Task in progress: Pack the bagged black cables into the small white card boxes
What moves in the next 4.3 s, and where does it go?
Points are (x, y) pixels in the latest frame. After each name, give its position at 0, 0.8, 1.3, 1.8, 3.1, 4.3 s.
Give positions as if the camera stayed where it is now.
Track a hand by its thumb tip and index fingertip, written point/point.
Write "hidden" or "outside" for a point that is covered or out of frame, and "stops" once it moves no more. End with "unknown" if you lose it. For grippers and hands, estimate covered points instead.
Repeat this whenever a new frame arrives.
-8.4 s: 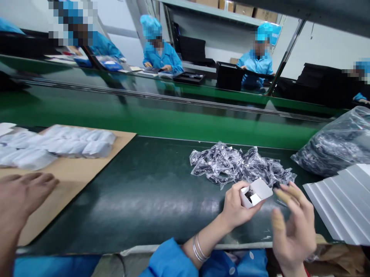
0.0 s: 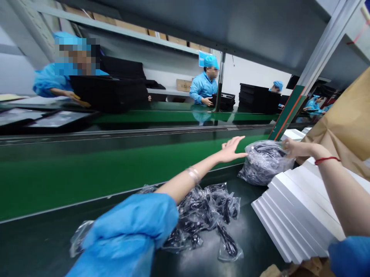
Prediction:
bagged black cable: (229, 243) (229, 237) (231, 242) outside hidden hidden
left hand: (247, 157)/(245, 139) outside outside outside outside outside
right hand: (280, 144)/(283, 143) (218, 251)/(228, 228) (218, 273)/(222, 247) outside outside outside

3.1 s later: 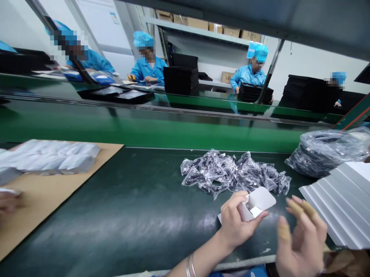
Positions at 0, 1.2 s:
left hand: (267, 216)/(249, 197) (259, 217)/(254, 200)
right hand: (275, 216)/(282, 198) (254, 225)/(250, 217)

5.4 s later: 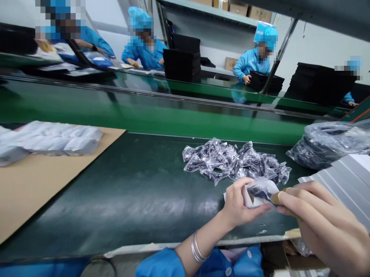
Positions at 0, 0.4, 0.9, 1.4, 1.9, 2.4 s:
small white card box: (253, 195) (250, 186) (254, 191) (250, 194) stops
bagged black cable: (264, 193) (249, 188) hidden hidden hidden hidden
left hand: (273, 211)/(252, 180) (261, 198)/(248, 182) (267, 202)/(248, 183) (265, 202)/(249, 187) (265, 201)/(245, 170) (263, 198)/(247, 172)
right hand: (287, 201)/(267, 195) (267, 191)/(252, 187) (273, 193)/(275, 183) (260, 200)/(251, 190) (250, 205)/(249, 194) (253, 205)/(251, 194)

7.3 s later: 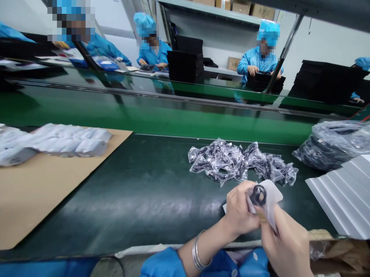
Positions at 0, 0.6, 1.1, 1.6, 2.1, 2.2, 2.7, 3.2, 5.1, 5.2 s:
small white card box: (257, 199) (258, 200) (262, 203) (262, 207) (262, 207) (262, 200) (256, 199) (252, 200) hidden hidden
bagged black cable: (260, 197) (255, 196) (267, 201) (269, 202) (265, 205) hidden hidden hidden hidden hidden
left hand: (265, 204)/(258, 188) (263, 207)/(251, 191) (269, 210)/(266, 204) (273, 216)/(264, 207) (272, 218)/(262, 201) (273, 215)/(259, 194) (274, 208)/(258, 196) (263, 209)/(250, 186) (260, 207)/(260, 218) (254, 206)/(256, 222)
right hand: (267, 211)/(259, 213) (261, 212)/(251, 204) (270, 204)/(272, 200) (273, 200)/(278, 204) (268, 210)/(268, 212) (261, 209)/(259, 209) (268, 206)/(260, 198) (261, 213)/(260, 206) outside/(354, 231) (347, 228)/(330, 231)

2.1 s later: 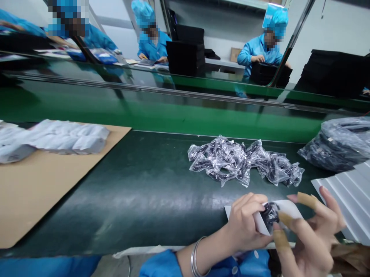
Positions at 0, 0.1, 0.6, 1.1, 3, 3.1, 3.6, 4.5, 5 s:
small white card box: (267, 216) (266, 208) (260, 206) (256, 207) hidden hidden hidden hidden hidden
small white card box: hidden hidden hidden hidden (137, 186) (137, 186) (137, 186) (105, 235) (255, 219)
bagged black cable: hidden hidden hidden hidden hidden hidden hidden (285, 185) (318, 211)
left hand: (279, 230)/(267, 209) (279, 226)/(264, 202) (280, 217)/(262, 203) (268, 217)/(254, 192) (263, 213)/(264, 224) (258, 212)/(259, 229) (161, 171)/(159, 168) (154, 194)/(147, 190) (246, 208)/(241, 195)
right hand: (273, 219)/(273, 222) (265, 216)/(263, 217) (273, 215)/(265, 206) (265, 221)/(265, 215) outside/(369, 243) (361, 239)/(340, 241) outside (281, 182)/(280, 184) (324, 210)/(323, 199)

